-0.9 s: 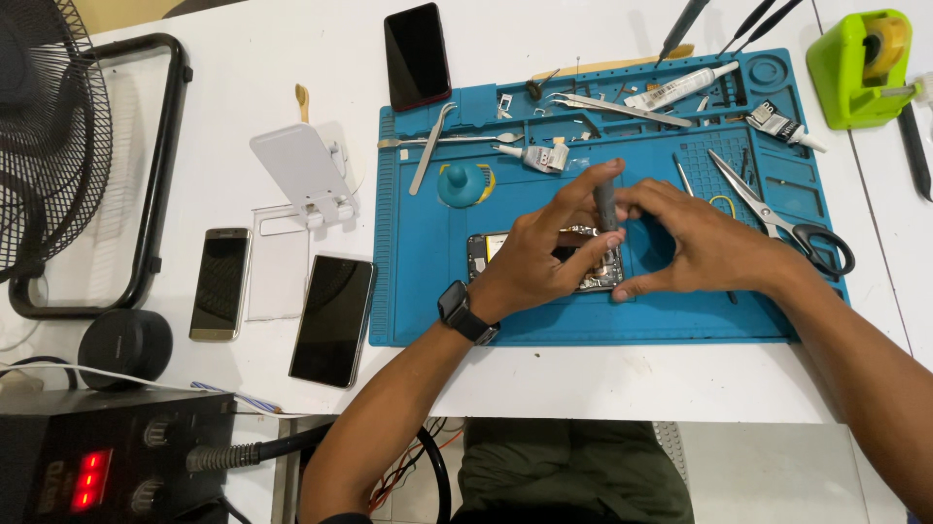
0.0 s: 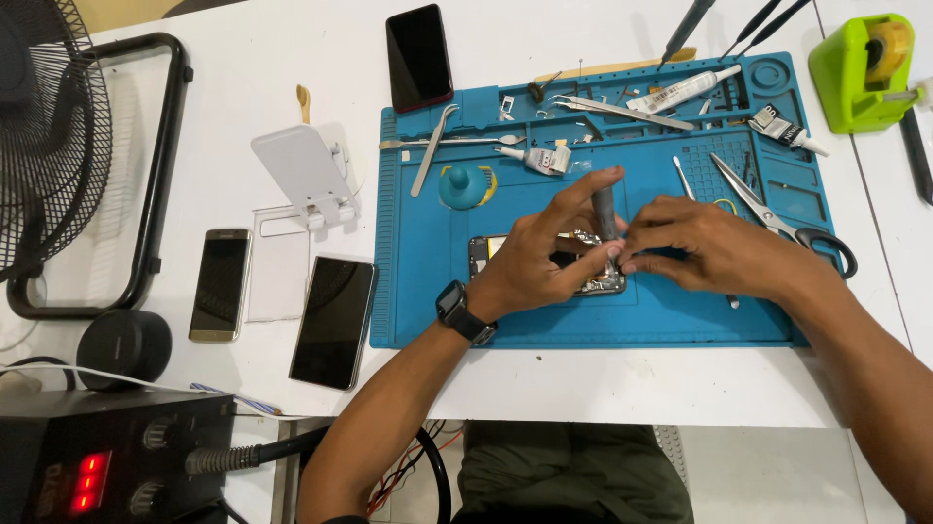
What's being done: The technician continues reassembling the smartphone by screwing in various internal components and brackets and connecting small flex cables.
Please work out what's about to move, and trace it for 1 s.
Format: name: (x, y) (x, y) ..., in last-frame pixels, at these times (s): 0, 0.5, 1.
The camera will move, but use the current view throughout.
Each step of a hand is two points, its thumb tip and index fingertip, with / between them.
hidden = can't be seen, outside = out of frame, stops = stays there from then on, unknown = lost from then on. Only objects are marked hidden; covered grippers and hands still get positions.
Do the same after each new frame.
gray precision screwdriver: (605, 214) (621, 229) (626, 238)
left hand: (616, 254)/(611, 174) (621, 264)/(633, 198) (636, 247)/(655, 209)
right hand: (634, 275)/(624, 268) (670, 217)/(671, 208) (699, 199)/(689, 187)

